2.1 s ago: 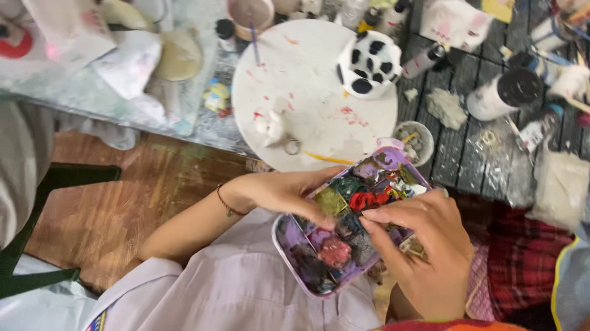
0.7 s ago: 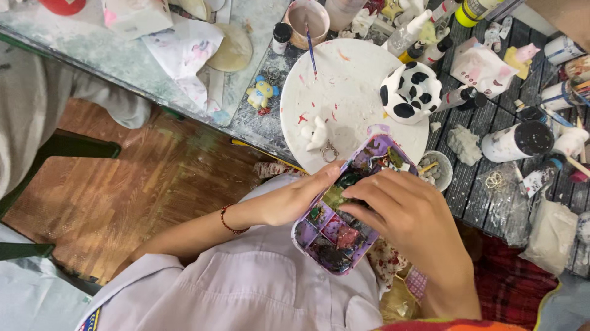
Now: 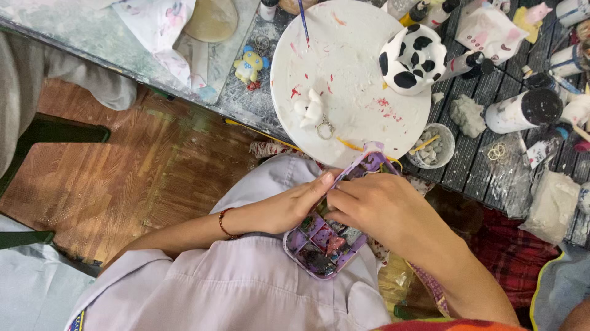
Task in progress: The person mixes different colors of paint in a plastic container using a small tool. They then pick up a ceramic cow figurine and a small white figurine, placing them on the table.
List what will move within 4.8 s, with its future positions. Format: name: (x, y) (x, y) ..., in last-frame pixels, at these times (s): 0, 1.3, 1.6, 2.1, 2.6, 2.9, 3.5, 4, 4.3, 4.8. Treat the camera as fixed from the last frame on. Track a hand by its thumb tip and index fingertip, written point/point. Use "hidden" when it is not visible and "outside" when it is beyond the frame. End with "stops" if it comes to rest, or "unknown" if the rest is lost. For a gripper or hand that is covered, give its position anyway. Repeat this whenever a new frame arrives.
purple compartment paint box: (343, 214) (347, 212) (355, 209) (364, 198) (369, 188) (373, 191) (366, 186) (370, 189) (367, 187) (365, 185)
left hand: (327, 178)/(350, 178) (340, 170)/(362, 184) (341, 166)/(363, 172) (345, 159)/(367, 161) (345, 148)/(377, 154) (348, 150)/(376, 150) (341, 141)/(368, 148) (346, 147)/(377, 152) (340, 147)/(369, 154) (346, 141)/(373, 160)
right hand: (331, 221)/(345, 207) (341, 226)/(340, 214) (344, 220)/(344, 207) (362, 197)/(366, 180) (365, 200)/(371, 187) (352, 200)/(362, 190) (349, 191)/(366, 184) (351, 197)/(368, 190) (349, 195)/(368, 188) (347, 193)/(365, 174)

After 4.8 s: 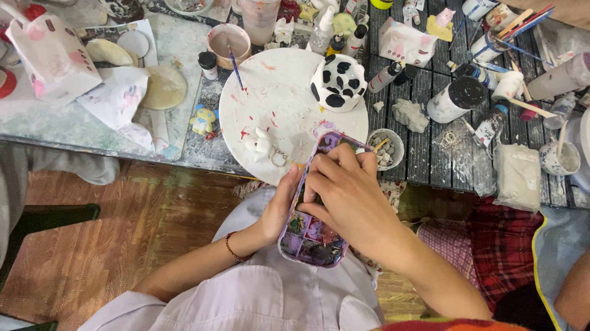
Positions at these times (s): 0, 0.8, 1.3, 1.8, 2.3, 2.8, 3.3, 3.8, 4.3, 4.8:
purple compartment paint box: (325, 199) (327, 198) (327, 208) (324, 197) (326, 186) (342, 152) (426, 57) outside outside (431, 8)
left hand: (295, 164)/(327, 173) (293, 168)/(326, 169) (297, 167)/(327, 168) (300, 167)/(329, 176) (309, 183)/(324, 157) (332, 157)/(334, 134) (393, 39)/(397, 45) outside outside outside
right hand: (302, 212)/(311, 191) (306, 208)/(316, 202) (319, 213)/(313, 199) (346, 197)/(363, 152) (397, 191)/(391, 192) (392, 191)/(388, 177) (484, 75)/(469, 78) outside (466, 8)/(462, 9) (453, 31)/(446, 30)

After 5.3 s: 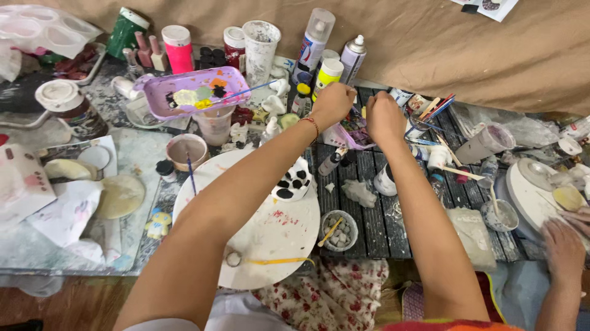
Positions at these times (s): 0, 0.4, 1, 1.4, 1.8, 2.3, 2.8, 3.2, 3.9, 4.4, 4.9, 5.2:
left hand: (356, 89)/(353, 95) (340, 123)/(338, 122) (306, 219)/(309, 200) (253, 275)/(259, 255) (223, 290)/(225, 258) (240, 244)/(246, 222) (235, 229)/(243, 232) (235, 229)/(240, 231) (223, 223)/(236, 228) (258, 280)/(249, 206) (256, 277)/(261, 200) (243, 273)/(269, 206)
right hand: (371, 96)/(377, 103) (346, 121)/(350, 120) (324, 208)/(328, 204) (349, 247)/(343, 256) (309, 279)/(327, 246) (289, 281)/(323, 238) (281, 275)/(318, 232) (280, 277)/(321, 233) (313, 273)/(314, 287) (316, 277)/(318, 270) (326, 265)/(321, 288) (323, 262)/(318, 266)

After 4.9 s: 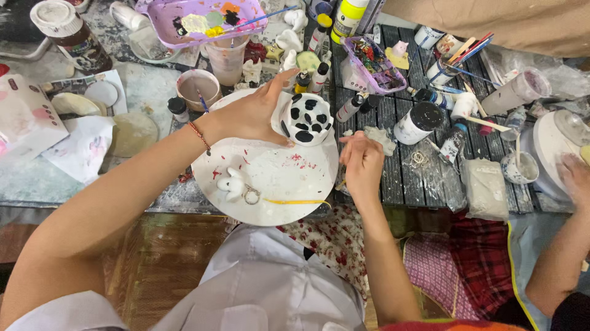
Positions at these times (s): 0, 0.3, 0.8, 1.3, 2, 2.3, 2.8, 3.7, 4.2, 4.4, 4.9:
black-and-white cow-spotted ceramic bowl: (307, 120) (307, 120) (307, 120) (304, 125) (304, 122) (299, 118) (325, 50) outside outside outside outside
left hand: (288, 149)/(294, 69) (275, 146)/(303, 74) (275, 144)/(291, 68) (275, 151)/(290, 86) (277, 131)/(287, 81) (271, 112)/(278, 77) outside outside outside outside outside
right hand: (359, 130)/(350, 158) (354, 131)/(348, 139) (326, 144)/(337, 127) (301, 157)/(341, 102) (299, 150)/(343, 98) (297, 147)/(338, 93) (315, 89)/(383, 24) outside outside outside outside

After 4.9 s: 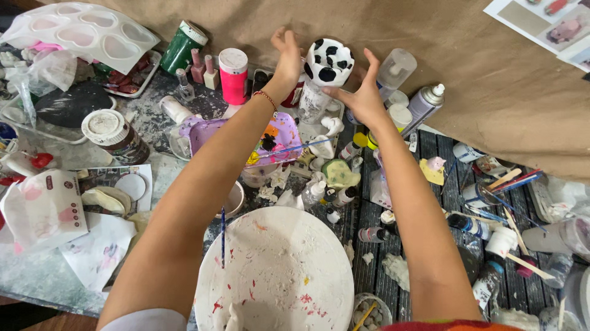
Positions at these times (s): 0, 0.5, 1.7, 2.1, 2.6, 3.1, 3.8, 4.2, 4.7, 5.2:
black-and-white cow-spotted ceramic bowl: (328, 63) (324, 75) stops
small white figurine keychain: (232, 319) (232, 319) (252, 323) outside outside outside outside outside outside outside
thin yellow sculpting tool: outside outside outside outside (401, 319) (385, 320) outside stops
round white paint-stained turntable: (274, 280) (274, 280) (274, 280) (290, 282) (288, 291) (292, 300) (293, 324) stops
left hand: (288, 28)/(284, 25) (324, 71)/(325, 70) outside outside outside outside outside outside outside outside
right hand: (325, 92)/(367, 50) (365, 98)/(365, 102) outside outside outside outside outside outside outside outside

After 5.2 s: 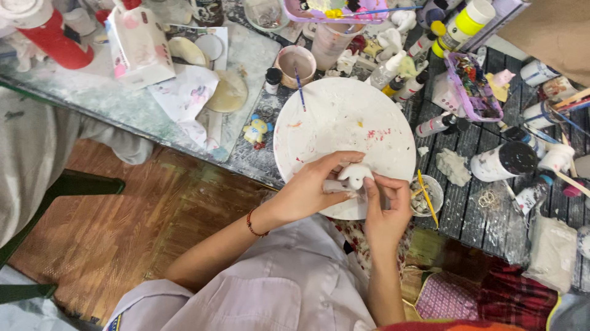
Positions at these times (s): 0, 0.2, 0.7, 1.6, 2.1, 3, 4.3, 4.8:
small white figurine keychain: (355, 177) (355, 177) (363, 186) (351, 183) stops
left hand: (349, 196)/(361, 156) (349, 197)/(368, 157) (358, 203)/(379, 165) (365, 161)/(365, 149) (411, 229)/(454, 189) (456, 118)/(493, 80) (412, 25)/(439, 6) outside
right hand: (368, 182)/(378, 182) (365, 184)/(378, 182) (374, 186)/(380, 176) (456, 146)/(411, 144) (581, 171)/(544, 108) (531, 81)/(506, 44) (439, 64)/(442, 53) (385, 84)/(395, 62)

